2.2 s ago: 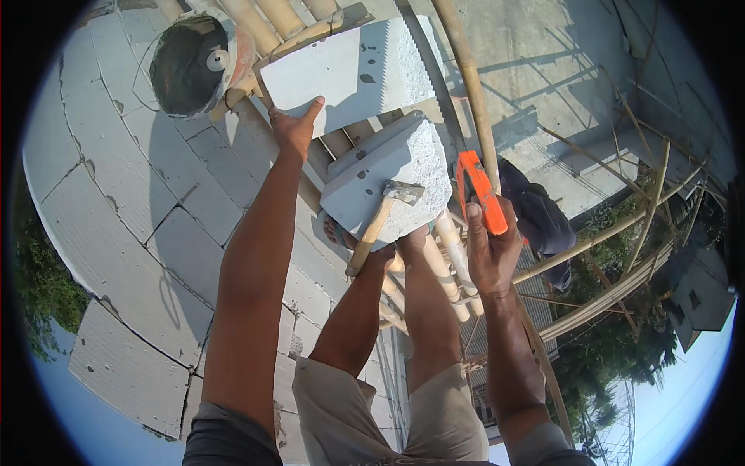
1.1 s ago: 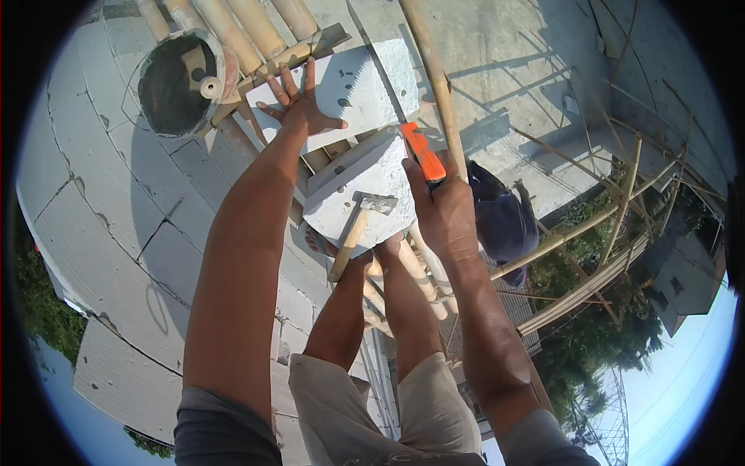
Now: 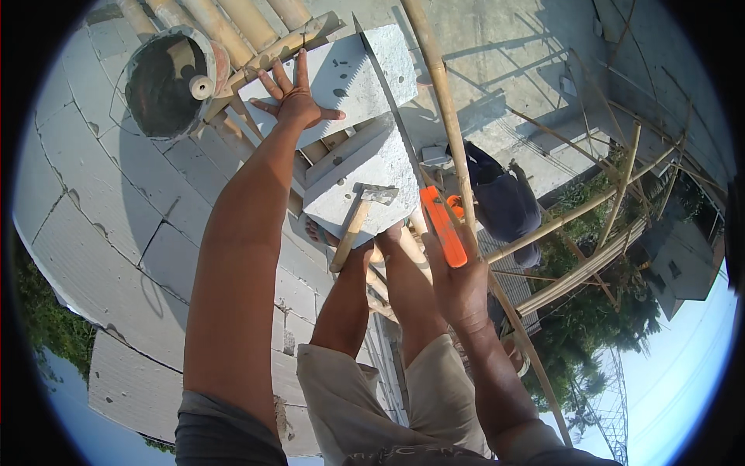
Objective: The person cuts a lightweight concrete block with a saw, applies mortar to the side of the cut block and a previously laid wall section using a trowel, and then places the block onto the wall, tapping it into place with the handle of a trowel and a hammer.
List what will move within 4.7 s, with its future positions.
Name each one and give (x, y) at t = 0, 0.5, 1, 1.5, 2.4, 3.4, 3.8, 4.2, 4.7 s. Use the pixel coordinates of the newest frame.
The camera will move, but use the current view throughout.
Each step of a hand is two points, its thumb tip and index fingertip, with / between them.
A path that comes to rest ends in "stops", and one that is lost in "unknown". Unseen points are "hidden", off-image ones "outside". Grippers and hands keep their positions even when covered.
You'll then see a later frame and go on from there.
white lightweight concrete block: (331, 85) (328, 88) (333, 87) (347, 82) (336, 85) (356, 78) (328, 87) stops
hand saw with orange handle: (421, 184) (413, 166) (406, 132) (413, 95) (412, 136) (412, 73) (414, 148) (434, 195) (432, 185)
left hand: (342, 115)/(304, 49) (345, 113)/(306, 48) (341, 113)/(303, 49) (350, 112)/(312, 48) (350, 111)/(309, 45) (361, 110)/(321, 45) (346, 112)/(305, 49) (343, 115)/(301, 52) (345, 114)/(307, 49)
right hand: (425, 218)/(435, 213) (424, 199)/(432, 196) (416, 171)/(425, 173) (409, 128)/(422, 128) (416, 177)/(434, 178) (397, 87)/(413, 95) (418, 170)/(435, 172) (430, 215)/(445, 204) (431, 202)/(442, 197)

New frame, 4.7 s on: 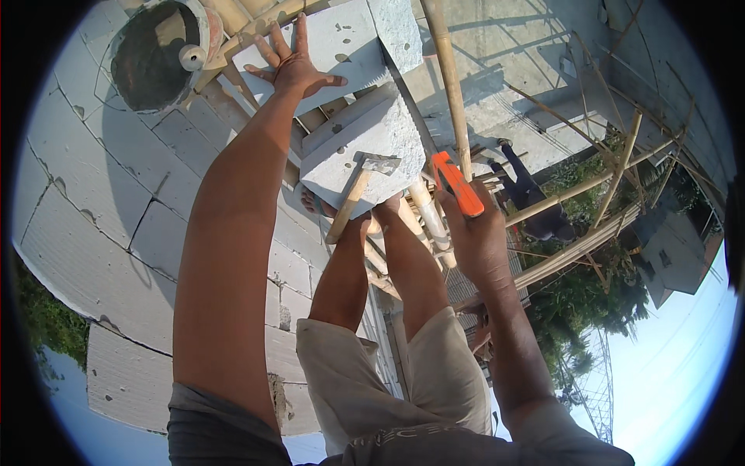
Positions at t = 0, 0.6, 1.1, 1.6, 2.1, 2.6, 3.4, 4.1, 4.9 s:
white lightweight concrete block: (326, 54) (344, 47) (342, 45) (320, 57) (313, 55) (309, 57) (321, 79) (268, 262) (299, 305)
hand saw with orange handle: (435, 155) (422, 70) (419, 61) (460, 122) (448, 103) (463, 134) (388, 42) (246, 74) (246, 74)
left hand: (340, 81)/(301, 15) (352, 78)/(311, 11) (355, 77)/(314, 11) (342, 78)/(306, 12) (336, 73)/(293, 11) (301, 56)/(280, 24) (310, 97)/(280, 61) (286, 295)/(247, 291) (317, 334)/(284, 333)
right hand: (435, 172)/(445, 168) (406, 84)/(419, 86) (403, 73)/(413, 77) (462, 145)/(469, 151) (442, 114)/(441, 122) (474, 153)/(462, 169) (401, 59)/(405, 56) (338, 111)/(346, 94) (365, 168)/(376, 173)

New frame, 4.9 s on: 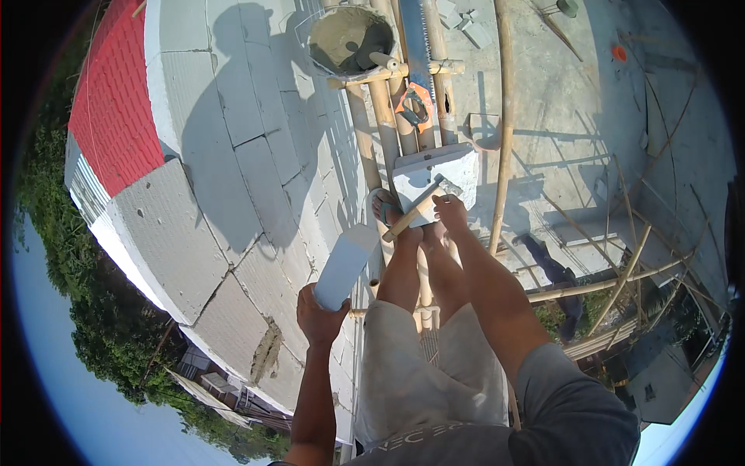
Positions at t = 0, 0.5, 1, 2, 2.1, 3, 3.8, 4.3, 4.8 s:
white lightweight concrete block: (345, 267) (342, 270) (354, 281) (318, 316) (311, 309) (347, 51) outside outside outside
hand saw with orange handle: (417, 79) (411, 87) (385, 3) stops
left hand: (345, 300)/(318, 285) (347, 304)/(321, 294) (362, 310)/(336, 305) (345, 338)/(316, 334) (340, 329)/(310, 326) (414, 136)/(363, 108) (348, 76)/(336, 98) (343, 66)/(347, 80) (348, 56)/(345, 74)
right hand: (430, 192)/(435, 201) (415, 114)/(426, 108) (469, 118)/(483, 106) (463, 142)/(467, 132) (435, 140)/(441, 133) (391, 79)/(470, 65) outside outside outside

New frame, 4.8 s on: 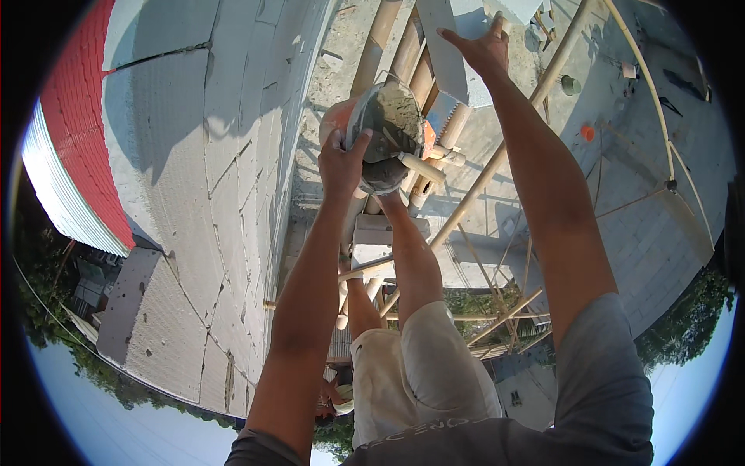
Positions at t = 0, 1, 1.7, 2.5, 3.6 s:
white lightweight concrete block: (456, 49) (432, 67) stops
orange mortar bucket: (380, 137) (287, 291) (262, 376) (262, 311) (284, 280)
trowel with wooden handle: (402, 156) (356, 211) (340, 286) (245, 175) (165, 127)
left hand: (371, 134)/(355, 146) (288, 224)/(270, 199) (257, 287)/(245, 313) (263, 286)/(270, 308) (288, 273)/(293, 293)
right hand: (441, 34)/(507, 15) (350, 228)/(346, 197) (363, 300)/(357, 292) (299, 212)/(296, 190) (207, 144)/(174, 128)

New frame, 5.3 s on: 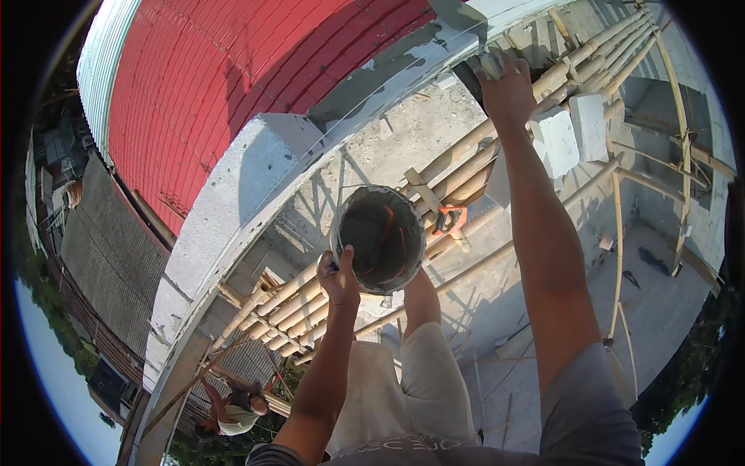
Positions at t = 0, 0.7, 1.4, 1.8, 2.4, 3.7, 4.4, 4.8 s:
orange mortar bucket: (377, 239) (373, 245) (400, 223) (408, 211) (380, 218) (400, 224) (380, 222) (362, 261)
trowel with wooden handle: (473, 28) (454, 234) (425, 255) (425, 235) (439, 77) (439, 238) (419, 224) (332, 151)
left hand: (348, 245)/(342, 259) (341, 247)/(332, 265) (388, 241)/(372, 253) (365, 207)/(351, 222) (338, 225)/(330, 238) (375, 225)/(355, 242) (337, 226)/(324, 241) (323, 255)/(320, 267)
right hand: (482, 66)/(496, 51) (449, 264)/(460, 250) (408, 259)/(414, 245) (427, 264)/(427, 246) (434, 102)/(412, 102) (425, 248)/(426, 230) (419, 258)/(414, 245) (324, 196)/(338, 174)

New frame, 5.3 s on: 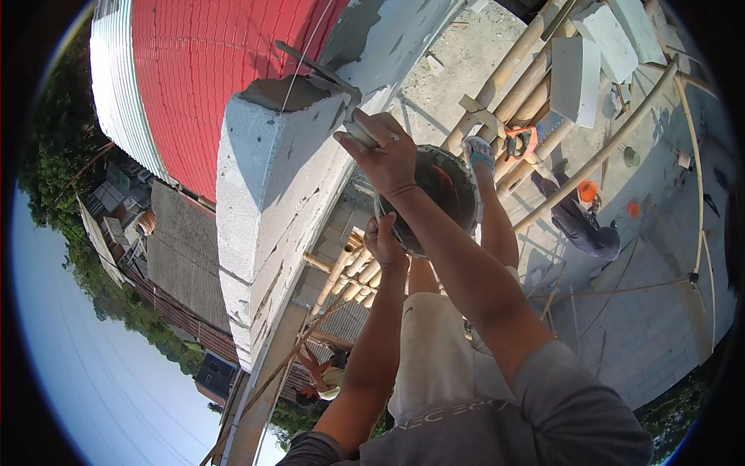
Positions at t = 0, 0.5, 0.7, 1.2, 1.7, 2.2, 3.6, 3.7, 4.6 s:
white lightweight concrete block: (574, 79) (574, 79) (574, 79) (571, 78) (608, 129) (590, 186) (482, 127) (480, 128) (473, 124)
orange mortar bucket: (433, 196) (440, 185) (467, 177) (495, 129) (520, 107) (532, 108) stops
trowel with wooden handle: (338, 89) (477, 198) (504, 190) (557, 108) (557, 108) (557, 108) (528, 123) (532, 125) (539, 148)
left hand: (389, 213)/(388, 218) (405, 206)/(408, 198) (430, 199)/(431, 196) (460, 134)/(462, 132) (488, 106)/(489, 106) (501, 116)/(479, 106) (459, 163)/(439, 135) (456, 165)/(437, 135) (448, 167)/(426, 136)
right hand: (346, 140)/(360, 115) (483, 241)/(489, 218) (498, 227)/(505, 210) (559, 93)/(596, 97) (603, 148)/(633, 147) (587, 232)/(607, 221) (531, 143)/(534, 138) (534, 150)/(533, 147) (515, 212)/(535, 197)

